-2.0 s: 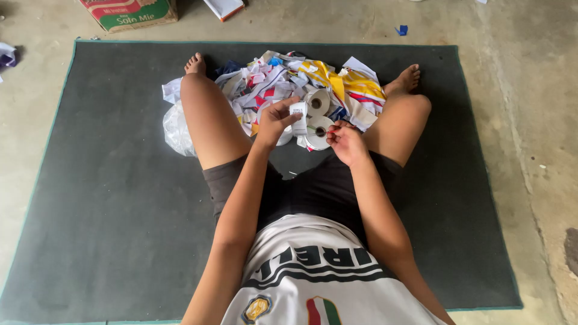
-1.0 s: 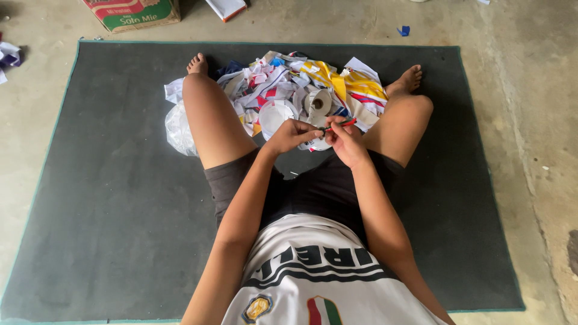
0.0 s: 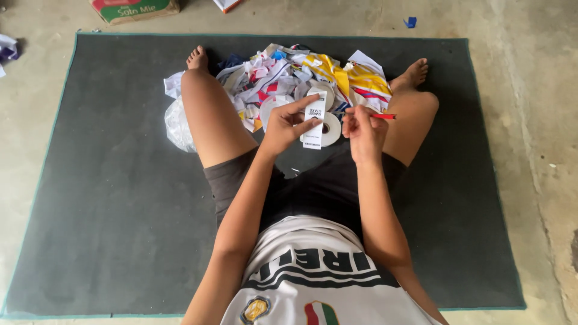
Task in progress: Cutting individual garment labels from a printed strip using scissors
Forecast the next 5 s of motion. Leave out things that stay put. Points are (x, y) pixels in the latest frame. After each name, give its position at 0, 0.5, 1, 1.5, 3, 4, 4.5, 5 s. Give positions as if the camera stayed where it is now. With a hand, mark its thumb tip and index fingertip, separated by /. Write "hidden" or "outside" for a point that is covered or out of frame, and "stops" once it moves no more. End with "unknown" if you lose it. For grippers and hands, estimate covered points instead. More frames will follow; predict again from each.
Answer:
red and green thread snips: (372, 116) (361, 111) (360, 112) stops
right hand: (357, 107)/(349, 109) (348, 102)/(339, 107) (347, 102)/(339, 105) stops

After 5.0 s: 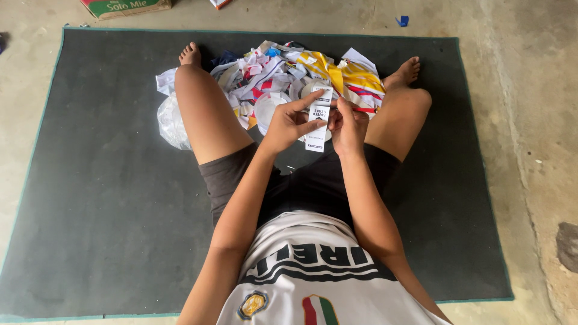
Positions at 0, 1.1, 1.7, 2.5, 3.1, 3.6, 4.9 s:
red and green thread snips: (352, 109) (352, 108) (339, 120) (349, 121) (346, 125) (348, 127) (330, 126)
white printed label strip: (318, 118) (320, 116) (316, 99) (331, 114) (329, 118) (331, 118) (312, 132)
single cut white garment label: hidden hidden (304, 131) (292, 135) hidden hidden hidden
left hand: (320, 125)/(318, 93) (323, 127)/(322, 93) (312, 125)/(313, 96) (298, 128)/(292, 113) (275, 117)/(273, 116) (278, 113)/(273, 114) (323, 111)/(324, 112)
right hand: (339, 99)/(332, 102) (338, 100)/(332, 108) (346, 106)/(333, 104) (354, 105)/(337, 100) (351, 108)/(334, 104) (354, 110)/(336, 105) (319, 121)/(316, 126)

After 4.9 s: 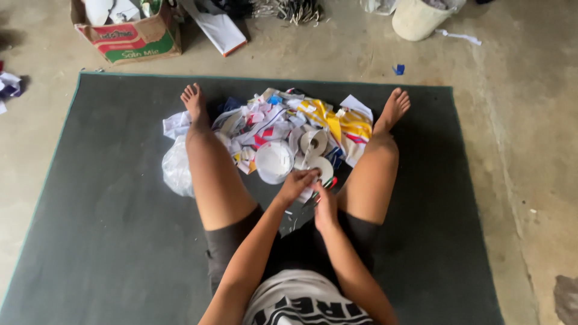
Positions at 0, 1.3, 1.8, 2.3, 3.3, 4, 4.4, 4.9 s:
red and green thread snips: (325, 187) hidden hidden hidden (332, 178) (335, 169) (329, 179) (338, 182)
white printed label strip: (308, 190) (314, 190) (325, 193) (333, 181) (294, 170) (297, 173) (295, 176) (293, 177)
left hand: (319, 172)/(320, 170) (327, 182)/(329, 177) (332, 187)/(336, 184) (343, 172)/(345, 169) (298, 179)/(303, 165) (295, 172)/(288, 155) (294, 172)/(293, 159) (291, 182)/(288, 160)

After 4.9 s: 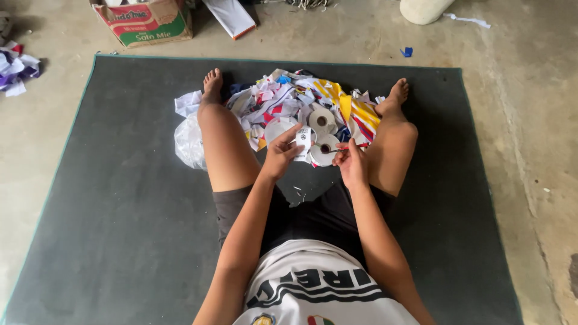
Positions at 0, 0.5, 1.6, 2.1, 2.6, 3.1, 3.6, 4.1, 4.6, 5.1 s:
red and green thread snips: (348, 150) (326, 158) (344, 150) (344, 146) (342, 147) (341, 147) (340, 148) (340, 148) (338, 147) (349, 148)
white printed label strip: (303, 143) (307, 143) (304, 150) (312, 154) (316, 155) (316, 155) (315, 155) (316, 156) (317, 155) (316, 139)
left hand: (302, 148)/(298, 126) (305, 150)/(302, 131) (303, 147)/(300, 131) (313, 159)/(309, 135) (319, 158)/(315, 132) (319, 157)/(314, 132) (319, 158)/(315, 132) (319, 158)/(315, 133) (320, 159)/(316, 133) (315, 158)/(311, 134)
right hand: (353, 138)/(338, 144) (319, 157)/(313, 155) (346, 138)/(333, 145) (345, 138)/(335, 140) (339, 138)/(331, 141) (338, 139)/(330, 140) (338, 139)/(330, 140) (337, 139)/(330, 141) (334, 140)/(328, 141) (353, 137)/(341, 140)

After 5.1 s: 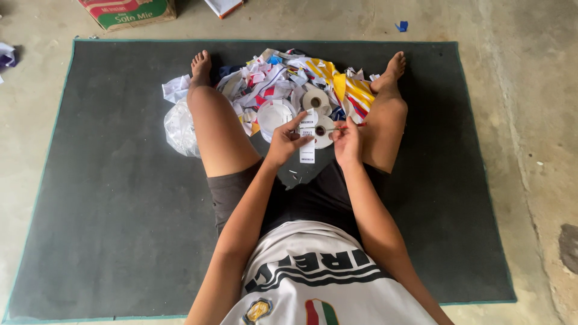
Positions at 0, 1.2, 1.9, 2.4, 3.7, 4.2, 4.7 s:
red and green thread snips: (343, 129) (337, 139) (330, 143) (328, 148) (311, 153) (308, 183) (308, 148)
white printed label strip: (309, 121) (319, 133) (316, 134) (314, 139) (294, 142) (293, 171) (293, 135)
single cut white garment label: (307, 146) (281, 110) hidden hidden hidden hidden hidden
left hand: (309, 141)/(304, 116) (283, 109)/(284, 103) (283, 123)/(280, 114) (299, 147)/(294, 140) (205, 50)/(198, 35) (211, 50)/(204, 38) (259, 72)/(252, 53)
right hand: (347, 117)/(335, 121) (341, 123)/(327, 123) (337, 123)/(323, 124) (333, 127)/(320, 130) (379, 40)/(378, 46) (404, 50)/(407, 48) (333, 137)/(328, 139)

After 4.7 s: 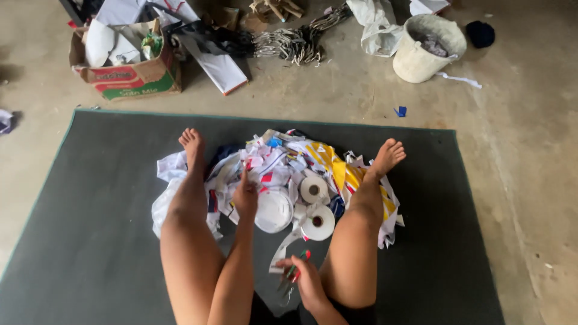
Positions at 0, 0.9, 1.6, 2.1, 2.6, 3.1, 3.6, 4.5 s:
red and green thread snips: (296, 270) (303, 300) (318, 289) (318, 297) (325, 295) (328, 275) (356, 261) (325, 290)
white printed label strip: (281, 254) (292, 283) (295, 280) (299, 278) (284, 264) (284, 265) (298, 270) (309, 284)
left hand: (252, 186)/(245, 172) (286, 274)/(285, 252) (297, 278)/(298, 262) (300, 281)/(298, 263) (283, 265)/(281, 250) (283, 272)/(275, 245) (301, 282)/(290, 242) (307, 281)/(309, 253)
right hand: (322, 259)/(317, 260) (302, 276)/(292, 276) (315, 273)/(301, 275) (316, 279)/(301, 281) (329, 274)/(314, 285) (332, 268)/(323, 266) (361, 250)/(341, 254) (324, 277)/(308, 271)

